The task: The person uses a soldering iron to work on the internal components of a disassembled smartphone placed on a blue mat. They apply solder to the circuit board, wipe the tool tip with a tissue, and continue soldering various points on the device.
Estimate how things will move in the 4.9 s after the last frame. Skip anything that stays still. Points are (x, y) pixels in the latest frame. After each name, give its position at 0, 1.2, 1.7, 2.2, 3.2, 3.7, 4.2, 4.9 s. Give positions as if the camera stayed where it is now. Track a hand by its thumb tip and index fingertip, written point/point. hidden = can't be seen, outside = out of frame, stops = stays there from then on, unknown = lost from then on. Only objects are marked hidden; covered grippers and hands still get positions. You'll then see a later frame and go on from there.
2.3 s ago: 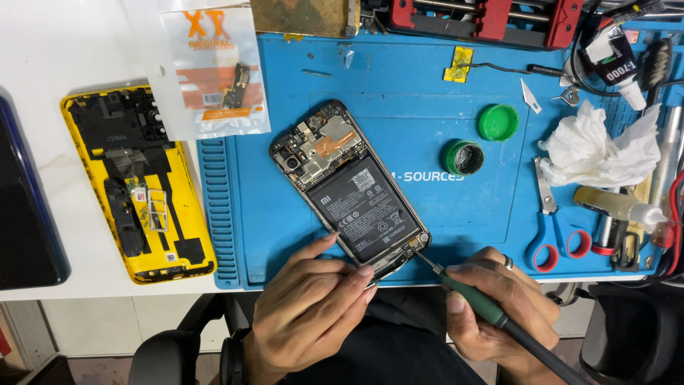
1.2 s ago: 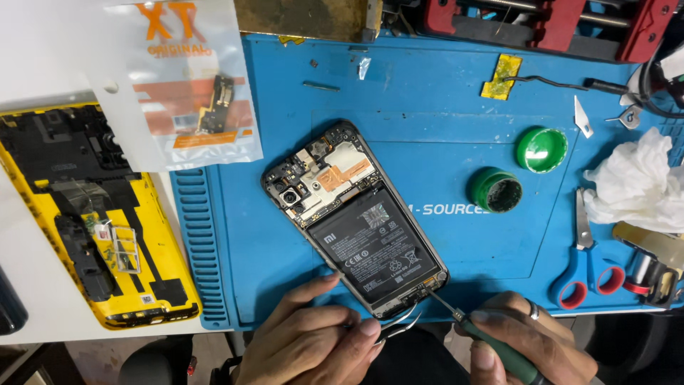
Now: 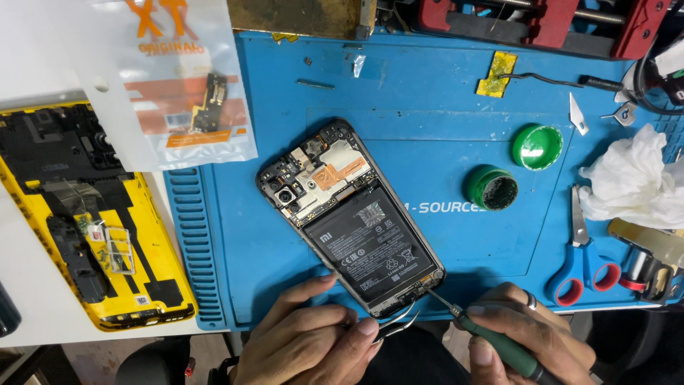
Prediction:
green-handled soldering iron: (504, 349) (506, 352) (518, 353) (554, 354) (551, 381) outside (483, 361) (484, 363)
curved metal tweezers: (387, 327) (387, 326) (388, 324) (333, 347) (241, 306) stops
left hand: (377, 336)/(376, 322) (380, 328)/(381, 319) (376, 328)/(379, 317) (342, 362)/(332, 350) (367, 320)/(376, 318) (414, 351)/(442, 338) (408, 343)/(429, 323) (417, 347)/(431, 322)
right hand: (475, 331)/(472, 305) (475, 334)/(472, 310) (494, 333)/(492, 312) (527, 336)/(526, 290) (523, 348)/(531, 315) (457, 364)/(505, 343) (439, 315)/(478, 309) (441, 317)/(483, 316)

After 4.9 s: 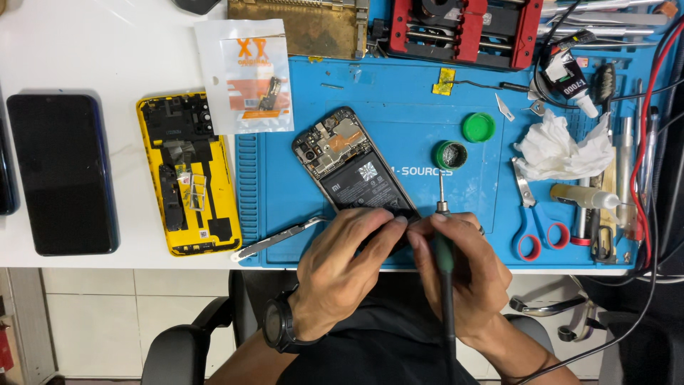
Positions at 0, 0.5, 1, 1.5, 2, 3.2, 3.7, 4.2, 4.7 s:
green-handled soldering iron: (445, 262) (450, 256) (483, 260) (490, 267) (504, 267) (496, 268) (497, 269) (500, 267) (475, 274)
left hand: (390, 230)/(400, 218) (386, 228)/(404, 224) (390, 227)/(401, 230) (386, 226)/(394, 231) (360, 226)/(392, 230) (382, 226)/(395, 230) (372, 222)/(399, 234) (378, 221)/(400, 236) (383, 229)/(407, 236)
right hand: (415, 238)/(438, 221) (418, 240)/(441, 214) (448, 242)/(477, 218) (466, 246)/(489, 228) (481, 250)/(501, 228) (474, 251)/(495, 232) (474, 252)/(491, 232) (478, 252)/(494, 228) (448, 255)/(450, 235)

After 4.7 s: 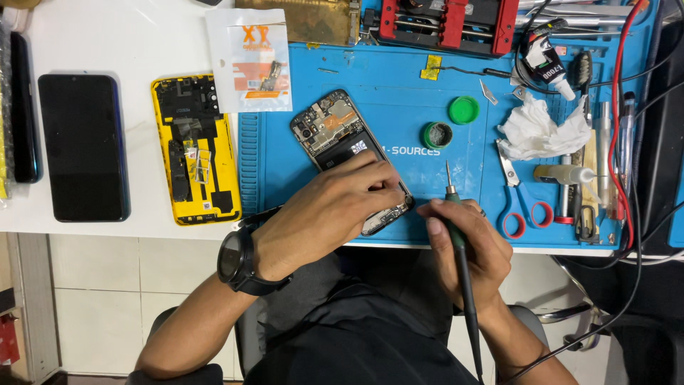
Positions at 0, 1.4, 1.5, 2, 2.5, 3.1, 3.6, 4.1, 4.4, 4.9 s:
green-handled soldering iron: (458, 241) (515, 220) (512, 213) (497, 208) (498, 210) (486, 212) (485, 210) (489, 218) stops
left hand: (374, 201)/(395, 205) (385, 199)/(400, 199) (383, 198)/(399, 200) (378, 194)/(400, 196) (373, 203)/(394, 196) (371, 203)/(394, 198) (404, 179)/(410, 166) outside outside outside
right hand: (433, 223)/(435, 205) (494, 190)/(507, 184) (489, 183)/(501, 174) (481, 183)/(492, 173) (475, 191)/(496, 178) (473, 194)/(491, 184) (471, 195)/(485, 184) (471, 205)/(490, 192) stops

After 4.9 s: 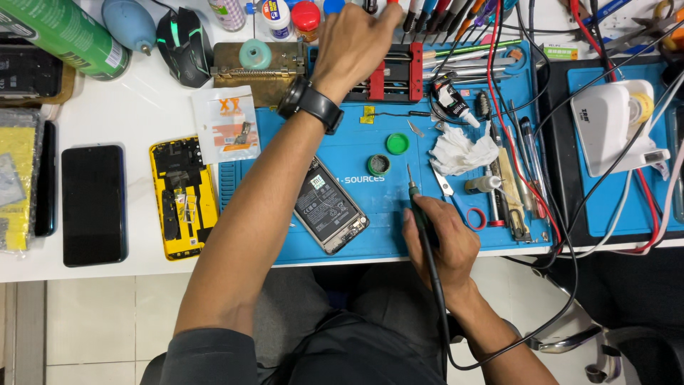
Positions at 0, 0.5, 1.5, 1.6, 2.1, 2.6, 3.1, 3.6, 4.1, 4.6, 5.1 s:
green-handled soldering iron: (422, 222) (422, 225) (430, 222) (436, 220) (421, 132) (415, 129) (415, 128) (419, 145) (437, 259) (403, 248) (403, 246)
left hand: (396, 8)/(365, 49) (375, 11)/(381, 19) (372, 28)/(383, 30) (371, 29)/(382, 30) (376, 34)/(381, 24) (382, 32)/(382, 20) (385, 33)/(383, 19) (382, 28)/(383, 31) (351, 190)/(352, 183) (349, 204)/(347, 208) (348, 199)/(345, 204)
right hand: (405, 213)/(418, 201) (405, 214)/(418, 201) (413, 217)/(424, 198) (417, 211)/(430, 190) (402, 106)/(399, 101) (400, 104)/(397, 98) (401, 104)/(398, 96) (407, 138)/(409, 126) (424, 260)/(428, 238) (388, 246)/(393, 227) (389, 242)/(397, 227)

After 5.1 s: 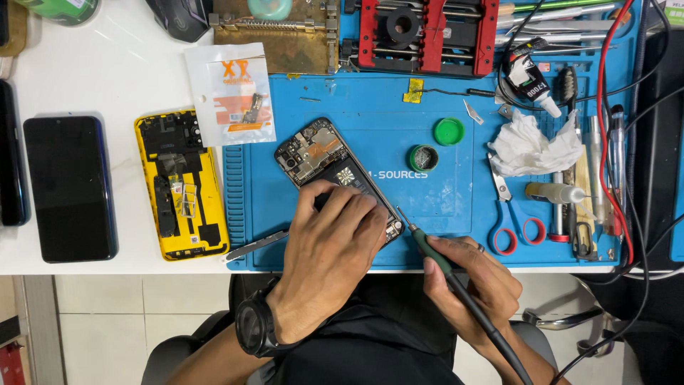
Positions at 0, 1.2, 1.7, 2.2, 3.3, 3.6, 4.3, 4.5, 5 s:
green-handled soldering iron: (444, 267) (443, 267) (439, 266) (441, 268) hidden hidden hidden (448, 233) (419, 217)
left hand: (382, 209)/(379, 217) (384, 209)/(381, 214) (383, 207)/(382, 214) (383, 210)/(381, 214) (380, 214)/(381, 216) (382, 222)/(380, 220) (376, 227)/(379, 229) (359, 224)/(384, 224) (346, 227)/(382, 223)
right hand: (426, 261)/(437, 243) (427, 260)/(436, 241) (422, 260)/(434, 241) (422, 261)/(434, 242) (629, 309)/(659, 283) unknown

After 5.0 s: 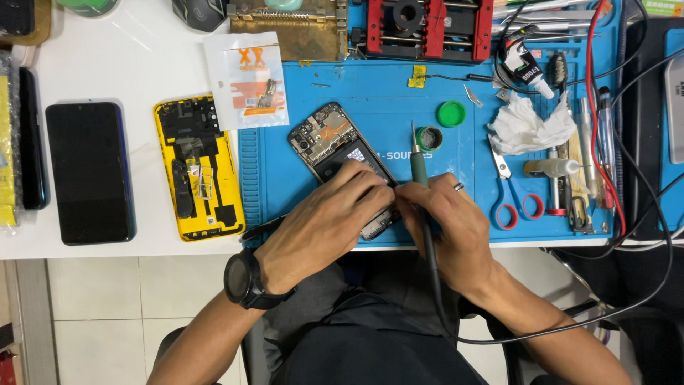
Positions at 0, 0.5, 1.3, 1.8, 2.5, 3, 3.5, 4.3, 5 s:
green-handled soldering iron: (421, 192) (429, 205) (466, 248) (468, 253) (461, 261) (462, 262) (461, 260) (474, 228) (471, 232)
left hand: (352, 205)/(387, 199) (367, 200)/(392, 200) (387, 198)/(384, 203) (393, 200)/(389, 201) (393, 198)/(390, 200) stops
right hand: (399, 201)/(399, 190) (398, 215)/(407, 199) (446, 243)/(446, 217) (449, 250)/(444, 224) (434, 246)/(434, 232) (433, 247)/(433, 233) (433, 246)/(431, 231) (454, 213)/(440, 215) (450, 214)/(438, 217)

